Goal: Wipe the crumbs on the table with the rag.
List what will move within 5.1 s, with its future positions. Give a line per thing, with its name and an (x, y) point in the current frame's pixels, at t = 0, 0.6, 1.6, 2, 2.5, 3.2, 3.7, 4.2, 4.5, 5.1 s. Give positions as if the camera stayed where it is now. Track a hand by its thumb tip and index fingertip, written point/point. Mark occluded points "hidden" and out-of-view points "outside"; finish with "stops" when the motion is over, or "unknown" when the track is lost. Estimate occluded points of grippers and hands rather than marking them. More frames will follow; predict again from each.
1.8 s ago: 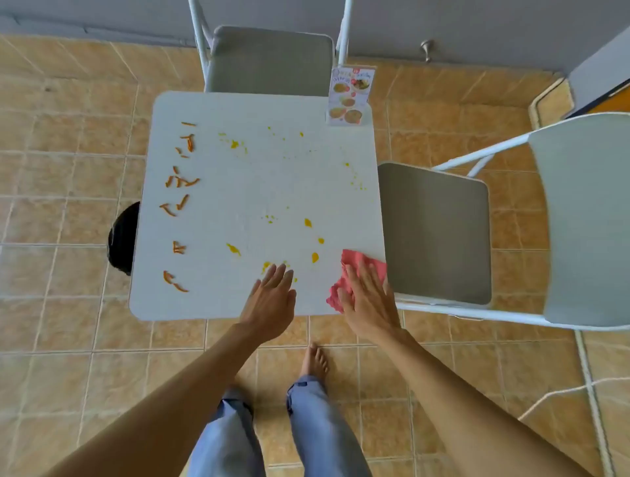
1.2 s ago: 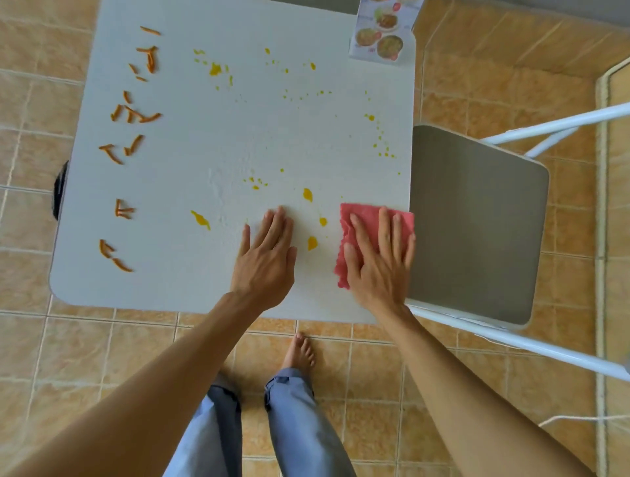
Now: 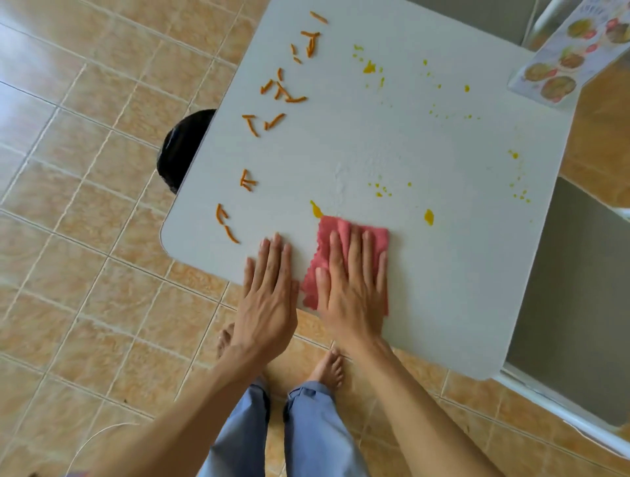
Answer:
pink rag: (348, 265) (325, 209) (377, 247) (444, 245) (523, 192) (480, 165) (387, 163) (392, 92) (381, 42) (441, 33)
left hand: (289, 280)/(279, 245) (273, 267)/(260, 231) (315, 232)/(308, 198) (361, 186)/(339, 155) (363, 186)/(341, 154) (363, 185)/(340, 153) (352, 186)/(340, 155) (333, 140)/(325, 104) stops
right hand: (325, 268)/(343, 234) (301, 205)/(319, 177) (356, 251)/(383, 224) (425, 249)/(448, 221) (511, 190)/(543, 179) (457, 167)/(485, 146) (369, 182)/(363, 148) (371, 105)/(378, 78) (359, 46)/(364, 23) (426, 32)/(442, 16)

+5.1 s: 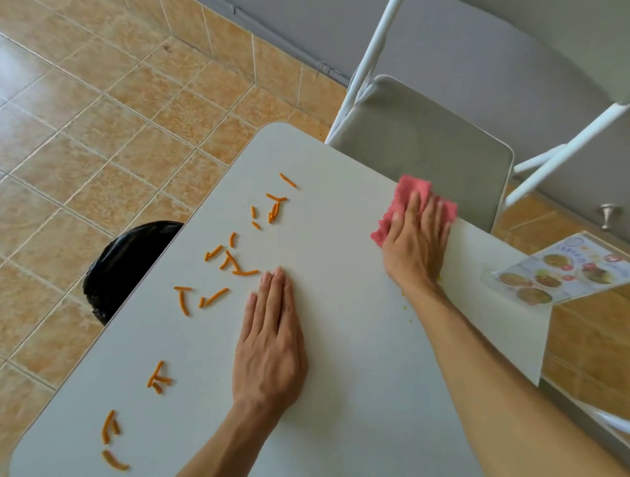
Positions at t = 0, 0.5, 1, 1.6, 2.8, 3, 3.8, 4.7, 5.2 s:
pink rag: (415, 216) (420, 296) (460, 350) (515, 368) (406, 333) (358, 309) (332, 228) (271, 219) (317, 280)
left hand: (286, 324)/(280, 281) (319, 332)/(308, 291) (372, 355)/(361, 312) (374, 354)/(362, 312) (284, 342)/(274, 302) (287, 339)/(278, 299) (289, 314)/(278, 274) (270, 359)/(268, 312) (264, 375)/(257, 328)
right hand: (400, 215)/(418, 196) (411, 305)/(417, 267) (440, 351)/(460, 321) (503, 370)/(527, 348) (389, 331)/(398, 299) (346, 309)/(332, 276) (324, 229)/(317, 203) (265, 218)/(245, 204) (297, 291)/(296, 257)

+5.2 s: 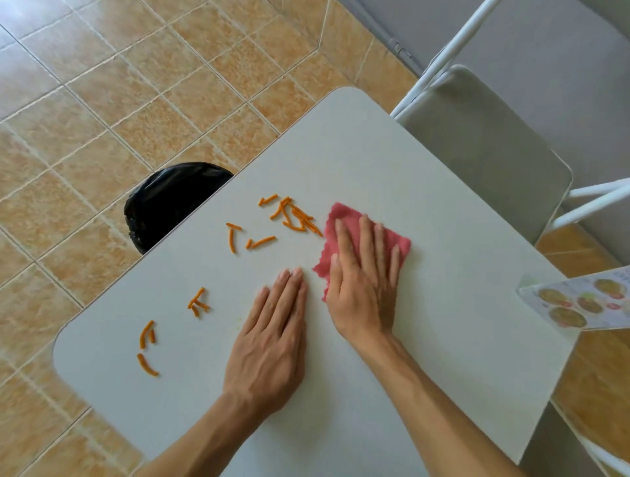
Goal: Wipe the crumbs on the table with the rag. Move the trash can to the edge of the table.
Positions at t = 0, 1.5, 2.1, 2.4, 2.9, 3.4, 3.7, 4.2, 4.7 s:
pink rag: (361, 251) (168, 376) (204, 309) (269, 332) (297, 304) (369, 256) (352, 279) (342, 289) (342, 289)
orange stick crumbs: (268, 232) (237, 252) (281, 223) stops
left hand: (294, 326)/(296, 281) (107, 346)/(101, 300) (101, 351)/(97, 302) (98, 352)/(95, 300) (183, 290)/(183, 246) (210, 264)/(199, 223) (210, 265)/(199, 225) (130, 220)/(141, 181) (72, 150)/(94, 130)
right hand: (339, 257)/(344, 224) (142, 390)/(155, 345) (183, 321)/(207, 282) (250, 335)/(274, 305) (274, 307)/(302, 279) (352, 258)/(374, 234) (330, 280)/(359, 260) (159, 208)/(187, 168) (157, 181)/(191, 171)

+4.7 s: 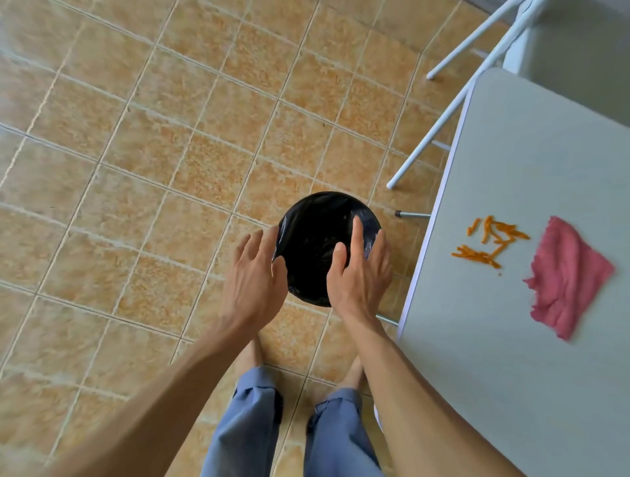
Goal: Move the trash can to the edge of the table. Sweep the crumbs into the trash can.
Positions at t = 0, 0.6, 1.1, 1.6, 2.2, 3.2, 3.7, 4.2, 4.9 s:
pink rag: (566, 277) (566, 277) (566, 277) (566, 277) (566, 277) (501, 251) (439, 246) (483, 252) (492, 248)
black lined trash can: (328, 249) (319, 240) (292, 237) (300, 223) (352, 201) (409, 244) (410, 246) (407, 253) (401, 256)
orange stick crumbs: (491, 243) (491, 243) (491, 243) (491, 243) (491, 243) (414, 232) (271, 235) stops
left hand: (277, 255)/(271, 224) (282, 241)/(285, 205) (241, 252)/(244, 202) (226, 251)/(217, 174) (263, 238)/(257, 148) (347, 266)/(356, 199) (354, 274)/(364, 206) (351, 280)/(358, 213) (340, 283)/(349, 217)
right hand: (343, 246)/(358, 220) (346, 246)/(370, 236) (337, 266)/(344, 224) (365, 251)/(375, 193) (452, 225)/(460, 187) (502, 245)/(511, 226) (444, 232)/(429, 208) (481, 265)/(500, 235) (485, 257)/(502, 231)

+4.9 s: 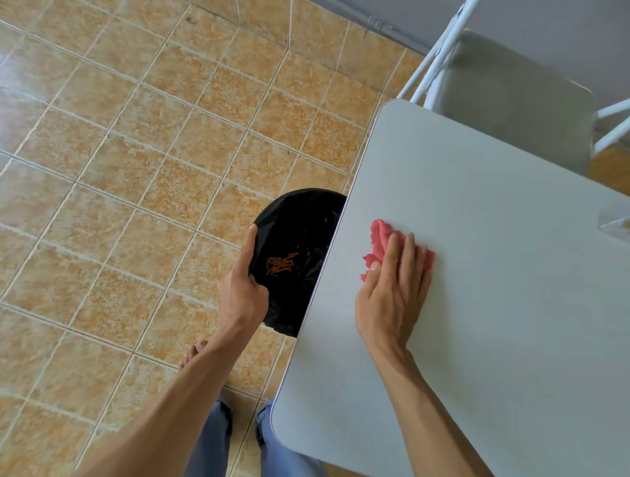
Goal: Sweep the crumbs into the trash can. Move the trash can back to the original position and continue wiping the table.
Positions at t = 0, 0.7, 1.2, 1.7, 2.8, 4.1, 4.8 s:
pink rag: (395, 258) (391, 281) (391, 281) (391, 281) (407, 227) (444, 170) (515, 207)
black lined trash can: (298, 261) (212, 243) (210, 241) (236, 242) stops
left hand: (247, 287)/(254, 224) (140, 279)/(128, 216) (153, 266)/(149, 218) (189, 254)/(188, 214) (374, 224)/(369, 192) (414, 219)/(402, 188) (442, 226)/(433, 195)
right hand: (383, 265)/(401, 241) (268, 241)/(284, 207) (274, 270)/(274, 223) (282, 275)/(292, 240) (406, 223)/(411, 193) (442, 172)/(439, 145) (516, 205)/(526, 184)

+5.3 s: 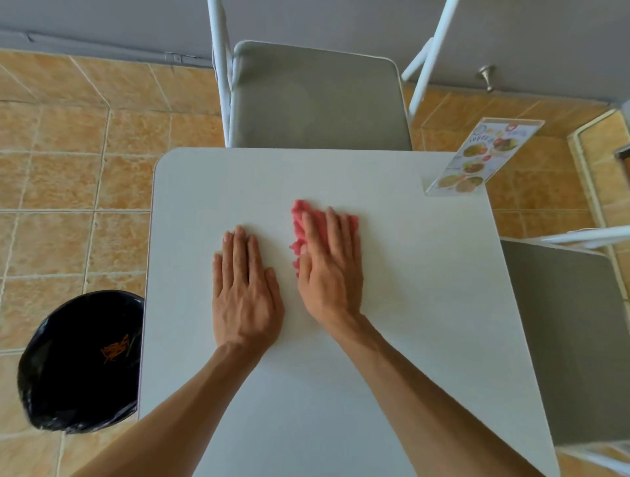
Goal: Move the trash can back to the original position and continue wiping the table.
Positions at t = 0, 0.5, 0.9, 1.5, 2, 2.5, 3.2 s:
pink rag: (323, 235) (331, 266) (309, 312) (237, 274) (197, 407) (267, 426) (492, 418)
left hand: (264, 269)/(243, 237) (264, 270)/(243, 239) (289, 352)/(266, 315) outside/(155, 453) outside outside outside/(452, 452)
right hand: (309, 247)/(310, 212) (342, 279)/(330, 247) (320, 338)/(309, 299) (221, 307)/(217, 266) (179, 459)/(157, 421) outside/(258, 443) (516, 475)/(517, 427)

